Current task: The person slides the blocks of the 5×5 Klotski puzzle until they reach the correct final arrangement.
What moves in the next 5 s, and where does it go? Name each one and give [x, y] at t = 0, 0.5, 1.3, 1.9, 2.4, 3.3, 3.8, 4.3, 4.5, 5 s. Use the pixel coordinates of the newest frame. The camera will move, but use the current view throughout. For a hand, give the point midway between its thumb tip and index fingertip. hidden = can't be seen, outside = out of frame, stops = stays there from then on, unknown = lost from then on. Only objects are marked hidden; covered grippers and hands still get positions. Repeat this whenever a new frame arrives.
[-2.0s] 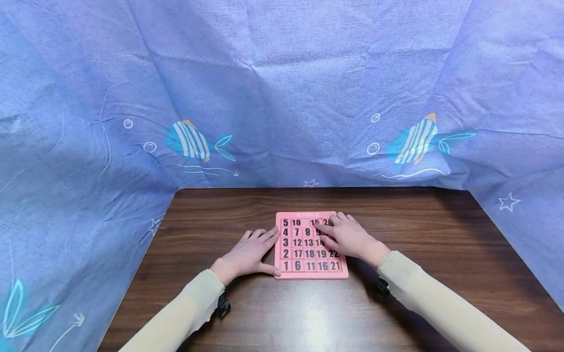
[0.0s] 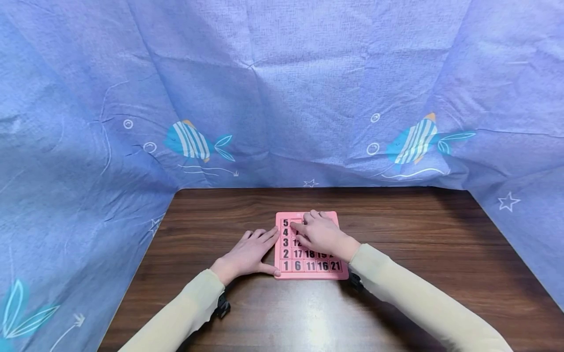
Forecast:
pink tile number 2: [286, 254] [286, 254] [286, 254] [286, 254] [286, 254] [286, 254] [286, 254] [286, 253] [286, 245] [286, 243]
right hand: [294, 232] [297, 232] [293, 233] [293, 240] [291, 234] [291, 250] [290, 246] [291, 259] [290, 253] [290, 267]

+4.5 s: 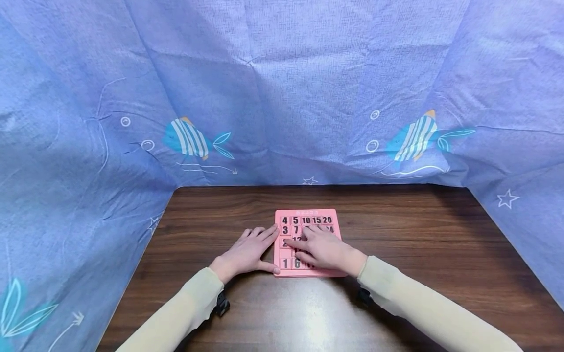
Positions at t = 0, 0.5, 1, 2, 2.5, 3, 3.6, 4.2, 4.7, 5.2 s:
pink tile number 1: [285, 263] [286, 263] [286, 256] [286, 251] stops
pink tile number 6: [297, 264] hidden hidden [293, 264] [288, 264] stops
pink tile number 11: hidden hidden hidden hidden hidden [310, 264] [299, 264] stops
pink tile number 21: hidden hidden hidden hidden hidden hidden hidden [334, 263] [323, 263] [322, 263]
right hand: [290, 251] [289, 265] [291, 264] [298, 275] [296, 276] [320, 273] [309, 274] [339, 264] [330, 270] [335, 260]

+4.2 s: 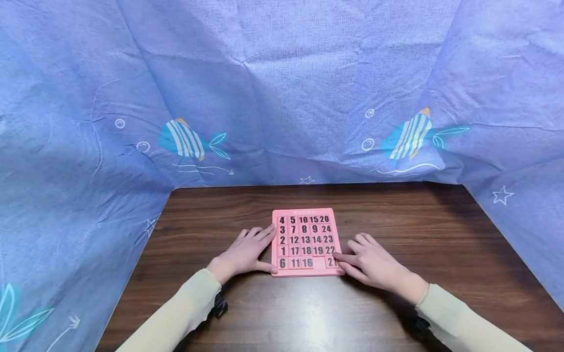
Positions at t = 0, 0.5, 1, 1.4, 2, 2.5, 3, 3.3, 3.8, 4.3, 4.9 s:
pink tile number 21: [331, 262] [320, 262] stops
pink tile number 22: [330, 250] [330, 250] [330, 250] [331, 261] stops
pink tile number 23: [328, 239] [328, 239] [328, 239] [328, 239] [328, 239] [328, 242] [329, 250] stops
right hand: [336, 263] [327, 269] [332, 259] [333, 268] [332, 261] [333, 252] [334, 258] [331, 238] [332, 245] [330, 238] [329, 234]

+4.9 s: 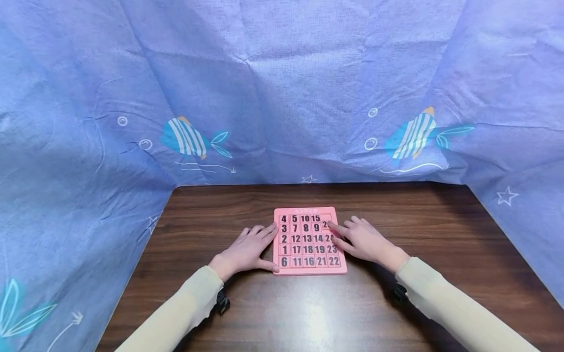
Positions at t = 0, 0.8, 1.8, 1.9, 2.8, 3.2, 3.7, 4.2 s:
right hand: [331, 234] [317, 230] [308, 229] [311, 228] [297, 228] [306, 228] [298, 227] [292, 229]

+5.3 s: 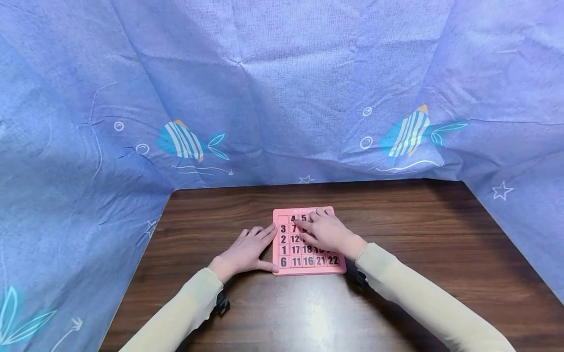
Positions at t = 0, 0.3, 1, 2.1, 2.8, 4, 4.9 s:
pink tile number 1: [284, 250] [284, 250] [284, 250] [284, 245] [284, 239] stops
pink tile number 11: [296, 261] [296, 261] [296, 261] [296, 261] [296, 261] [295, 262] [284, 262]
right hand: [297, 231] [287, 239] [286, 240] [287, 250] [288, 247] [298, 266] [304, 270]

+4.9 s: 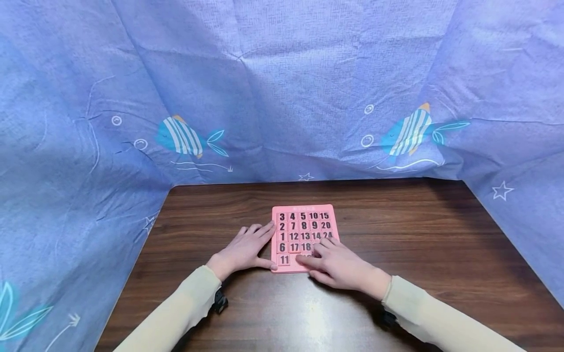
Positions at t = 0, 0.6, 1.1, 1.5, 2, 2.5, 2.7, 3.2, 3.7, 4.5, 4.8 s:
pink tile number 21: hidden hidden [320, 259] [312, 260] [307, 259] stops
pink tile number 23: hidden hidden [329, 247] [329, 247] [329, 247] [329, 247] [329, 247] [329, 249] [331, 259] stops
pink tile number 24: [327, 235] [327, 235] [327, 235] [327, 235] [327, 235] [327, 235] [327, 235] [327, 235] [327, 235] [328, 244] [330, 246]
right hand: [303, 269] [301, 270] [322, 267] [316, 269] [325, 267] [331, 267] [325, 266] [333, 258] [335, 259] [336, 252] [335, 246]

